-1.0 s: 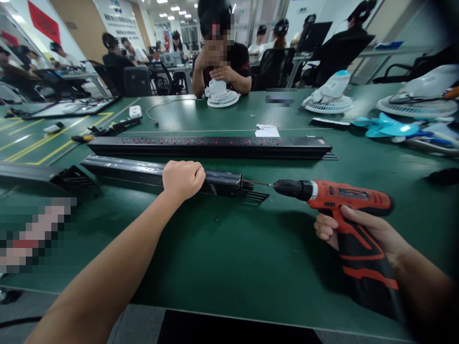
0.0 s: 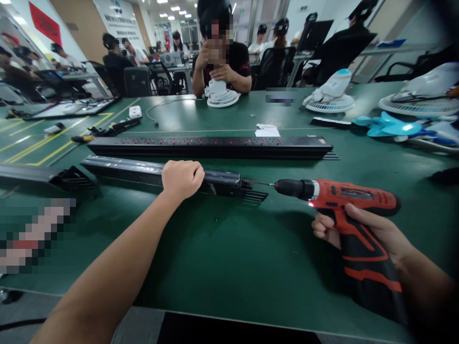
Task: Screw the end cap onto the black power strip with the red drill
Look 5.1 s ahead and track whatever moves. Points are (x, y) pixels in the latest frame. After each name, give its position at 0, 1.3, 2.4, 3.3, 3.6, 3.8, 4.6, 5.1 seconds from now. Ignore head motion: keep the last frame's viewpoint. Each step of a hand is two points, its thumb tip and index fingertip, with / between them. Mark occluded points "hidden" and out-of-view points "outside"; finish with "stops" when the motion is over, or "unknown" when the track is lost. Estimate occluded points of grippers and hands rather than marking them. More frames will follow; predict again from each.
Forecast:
left hand: (198, 168)/(197, 179) (239, 175)/(238, 176) (240, 202)/(231, 205) (217, 223)/(211, 224) (211, 216)/(208, 222) (194, 209)/(190, 214) (117, 179)/(113, 189) (249, 198)/(253, 189)
right hand: (340, 203)/(330, 216) (341, 201)/(324, 202) (337, 199)/(322, 198) (335, 204)/(318, 201) (334, 202)/(318, 204) (334, 204)/(318, 203) (333, 206)/(319, 203) (343, 203)/(328, 199)

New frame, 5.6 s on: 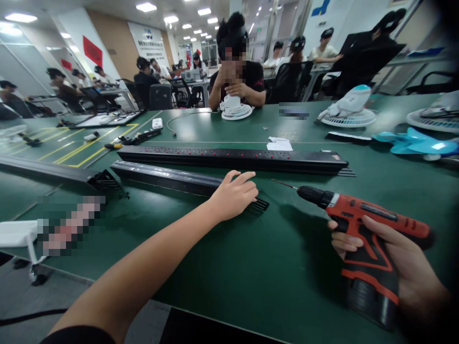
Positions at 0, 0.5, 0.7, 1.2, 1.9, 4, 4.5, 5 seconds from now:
glossy black power strip: (181, 182) (182, 180) (180, 180) (149, 172) (91, 165) (75, 165) stops
left hand: (253, 195)/(251, 197) (251, 199)/(252, 194) (248, 199)/(247, 193) (212, 184)/(211, 180) (142, 176)/(134, 172) (110, 185)/(111, 180) (111, 184)/(117, 182) (128, 179)/(131, 169)

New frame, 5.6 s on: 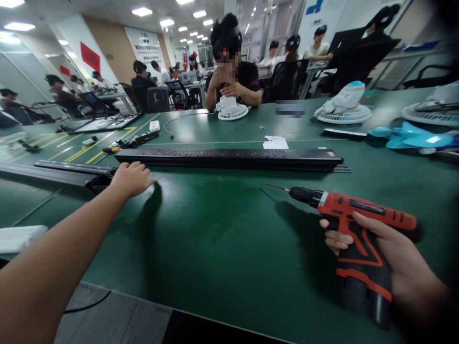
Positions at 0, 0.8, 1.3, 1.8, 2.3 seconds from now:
red cordless drill: (360, 230) (389, 228) (390, 230) (401, 235) (389, 234)
long black power strip with red lights: (226, 159) (224, 157) (223, 158) (209, 163) (194, 164)
left hand: (155, 179)/(148, 177) (251, 168)/(249, 148) (248, 166)/(247, 151) (230, 171)/(231, 157) (218, 175)/(221, 156)
right hand: (343, 219)/(327, 214) (390, 210)/(362, 202) (396, 213)/(361, 213) (417, 217)/(374, 218) (402, 218)/(358, 220)

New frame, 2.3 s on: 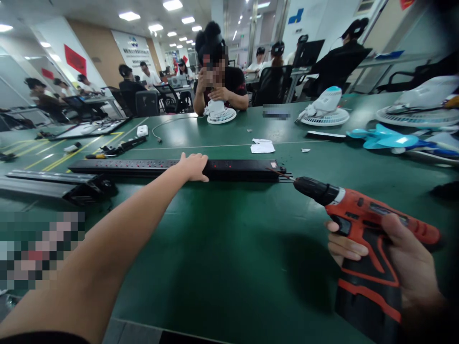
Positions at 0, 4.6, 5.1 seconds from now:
long black power strip with red lights: (181, 170) (199, 180) (198, 183)
left hand: (207, 180)/(209, 161) (249, 200)/(252, 175) (256, 203)/(252, 180)

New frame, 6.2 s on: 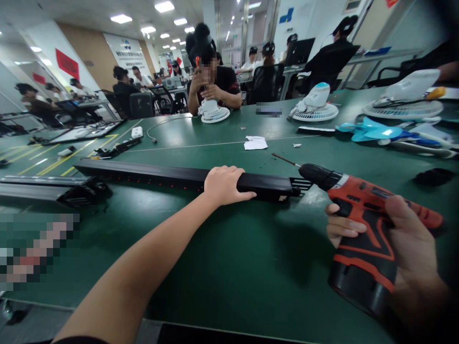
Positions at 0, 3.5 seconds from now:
red cordless drill: (366, 222) (375, 225)
long black power strip with red lights: (194, 180) (174, 181)
left hand: (255, 193)/(242, 176) (220, 200)/(215, 182)
right hand: (381, 199)/(336, 194) (406, 203)/(346, 193)

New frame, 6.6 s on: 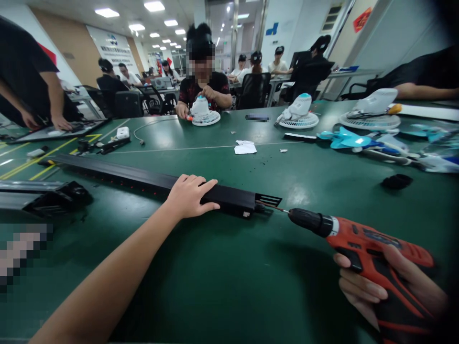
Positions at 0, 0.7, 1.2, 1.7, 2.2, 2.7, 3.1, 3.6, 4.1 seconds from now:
right hand: (376, 250)/(354, 255) (374, 245)/(347, 258) (371, 242)/(342, 258) (368, 242)/(348, 255) (371, 245)/(340, 261) (375, 256)/(337, 263) (375, 250)/(343, 264) (369, 247)/(338, 262) (371, 247)/(340, 263)

